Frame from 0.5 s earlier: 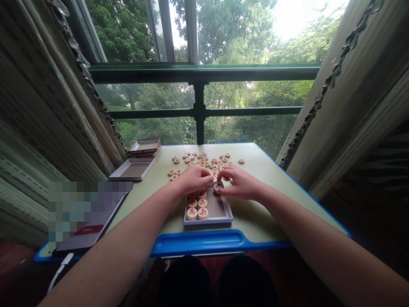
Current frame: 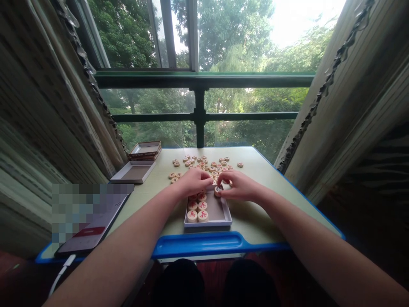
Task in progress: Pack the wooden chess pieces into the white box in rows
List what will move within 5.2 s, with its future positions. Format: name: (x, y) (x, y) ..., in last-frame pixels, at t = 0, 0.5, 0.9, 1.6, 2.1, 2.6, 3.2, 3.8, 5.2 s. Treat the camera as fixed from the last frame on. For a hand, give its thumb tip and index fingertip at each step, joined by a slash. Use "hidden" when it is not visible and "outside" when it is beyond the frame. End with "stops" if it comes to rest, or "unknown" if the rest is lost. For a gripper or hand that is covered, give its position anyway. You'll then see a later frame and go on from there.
round wooden chess piece with black character: hidden hidden hidden (224, 172) (226, 172) (223, 175) (220, 168) (214, 168) (216, 206)
left hand: (213, 180)/(208, 188) (203, 175)/(207, 176) (199, 173)/(204, 175) (200, 168)/(205, 171) (201, 171)/(205, 173) (201, 170)/(205, 171) (215, 174)/(215, 165) (218, 174)/(213, 173) (196, 153)/(202, 167)
right hand: (218, 192)/(219, 186) (223, 174)/(221, 171) (224, 173)/(220, 175) (223, 173)/(221, 170) (226, 173)/(225, 171) (224, 177)/(219, 169) (221, 173)/(219, 163) (219, 176)/(215, 168) (217, 210)/(215, 202)

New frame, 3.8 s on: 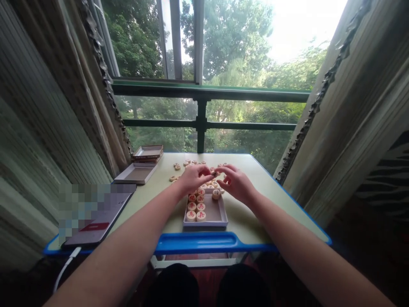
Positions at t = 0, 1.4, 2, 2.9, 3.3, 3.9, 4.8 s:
round wooden chess piece with black character: (214, 173) (215, 208) (216, 205) (221, 202) (220, 203) (221, 213) (221, 213)
left hand: (217, 178)/(212, 178) (198, 159)/(202, 172) (198, 164)/(202, 175) (202, 170)/(205, 179) (201, 172)/(203, 180) (197, 179)/(203, 181) (198, 183)/(207, 183)
right hand: (218, 180)/(214, 173) (215, 212)/(214, 205) (216, 210)/(212, 209) (219, 208)/(213, 205) (219, 205)/(215, 205) (232, 185)/(227, 187) (222, 184)/(218, 185)

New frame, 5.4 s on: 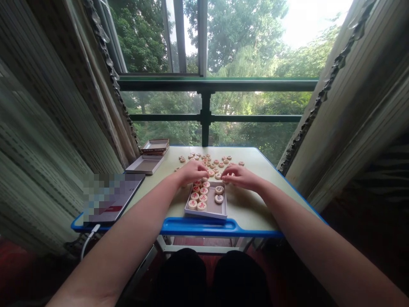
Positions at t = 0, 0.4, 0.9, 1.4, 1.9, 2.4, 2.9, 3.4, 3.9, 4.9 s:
left hand: (206, 174)/(210, 178) (218, 182)/(207, 186) (205, 170)/(207, 174) (194, 171)/(205, 170) (189, 162)/(193, 157) (201, 161)/(204, 156) (207, 167)/(208, 172) (207, 162)/(207, 166) (208, 164)/(208, 167) (207, 177)/(209, 171)
right hand: (222, 178)/(221, 179) (222, 183)/(221, 185) (221, 180)/(220, 182) (224, 172)/(222, 169) (227, 168)/(235, 160) (228, 165)/(235, 158) (226, 171)/(227, 165) (222, 182)/(220, 169) (214, 199)/(212, 192) (211, 194)/(207, 190)

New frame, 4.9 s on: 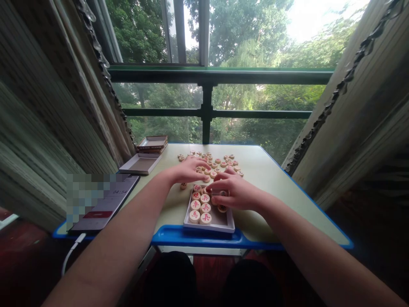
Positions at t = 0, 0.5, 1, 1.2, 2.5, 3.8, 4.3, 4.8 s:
round wooden chess piece with dark character: hidden hidden hidden hidden hidden (220, 173) (222, 194) (222, 193)
left hand: (207, 179)/(209, 171) (203, 173)/(204, 170) (202, 171)/(202, 170) (203, 171)/(203, 170) (202, 164)/(200, 166) (216, 176)/(217, 173) (211, 164)/(209, 166) (209, 160)/(207, 164)
right hand: (212, 199)/(207, 194) (210, 191)/(205, 192) (213, 202)/(214, 199) (211, 201)/(213, 197) (222, 195)/(224, 192) (219, 178)/(219, 174) (222, 196)/(222, 192) (222, 194)/(221, 189)

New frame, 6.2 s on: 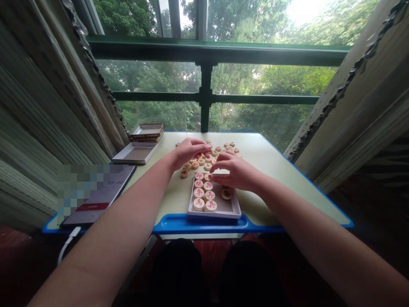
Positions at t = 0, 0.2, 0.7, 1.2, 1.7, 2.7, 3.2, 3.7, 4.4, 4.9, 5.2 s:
round wooden chess piece: hidden hidden hidden hidden hidden hidden hidden (227, 161) (222, 156) (222, 157) (239, 161)
left hand: (212, 148)/(211, 152) (212, 148)/(211, 152) (213, 151)/(212, 154) (213, 153)/(212, 155) (213, 152)/(212, 154) (205, 163)/(206, 162) (207, 161)/(211, 162) (210, 167)/(211, 163) (222, 164)/(223, 156) (223, 163)/(226, 154) (209, 158)/(208, 153)
right hand: (211, 178)/(210, 175) (213, 177)/(213, 175) (227, 197)/(222, 193) (228, 197)/(224, 194) (228, 196)/(227, 194) (233, 160)/(228, 160) (229, 162)/(225, 159) (233, 163)/(229, 163) (222, 159)/(222, 163) (225, 156)/(224, 162) (234, 162)/(235, 162)

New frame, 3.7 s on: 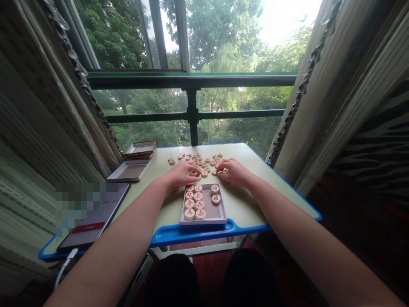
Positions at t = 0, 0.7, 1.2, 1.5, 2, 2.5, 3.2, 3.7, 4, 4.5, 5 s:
round wooden chess piece: (215, 171) (208, 168) (208, 169) (225, 171) hidden hidden hidden hidden hidden hidden hidden
left hand: (199, 179)/(201, 175) (208, 175)/(209, 167) (209, 174)/(212, 165) (198, 171)/(197, 166) (197, 177)/(197, 172) (196, 174)/(195, 173) (191, 173)/(194, 172) stops
right hand: (220, 173)/(217, 173) (208, 171)/(209, 174) (210, 168)/(210, 173) (221, 172)/(222, 172) (221, 175)/(222, 174) (218, 179)/(222, 176) (217, 182)/(217, 176) (217, 171)/(217, 170) (216, 172)/(219, 170) (226, 166)/(224, 165) (229, 167)/(223, 165)

